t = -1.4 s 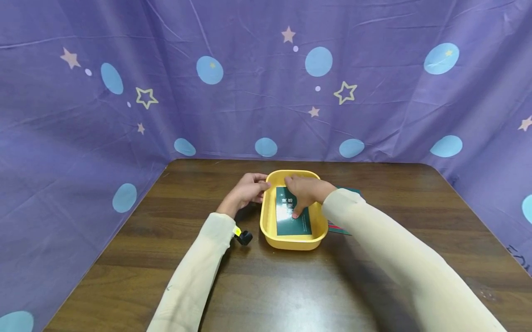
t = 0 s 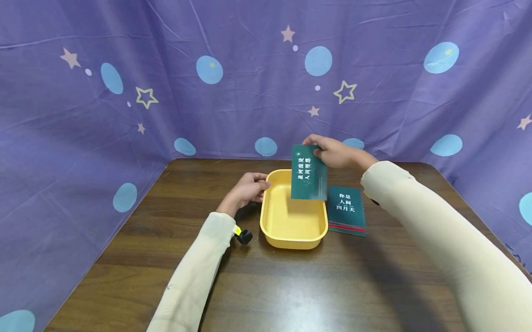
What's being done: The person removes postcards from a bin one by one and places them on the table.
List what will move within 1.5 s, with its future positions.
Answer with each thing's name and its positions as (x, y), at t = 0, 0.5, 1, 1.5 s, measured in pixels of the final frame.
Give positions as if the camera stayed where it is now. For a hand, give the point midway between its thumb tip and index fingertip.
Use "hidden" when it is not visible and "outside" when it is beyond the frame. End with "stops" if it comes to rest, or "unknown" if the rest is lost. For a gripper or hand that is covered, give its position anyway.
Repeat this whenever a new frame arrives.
dark green postcard with white text: (309, 172) (336, 162) (352, 176) (349, 196)
right hand: (302, 149) (335, 139) (352, 155) (347, 176)

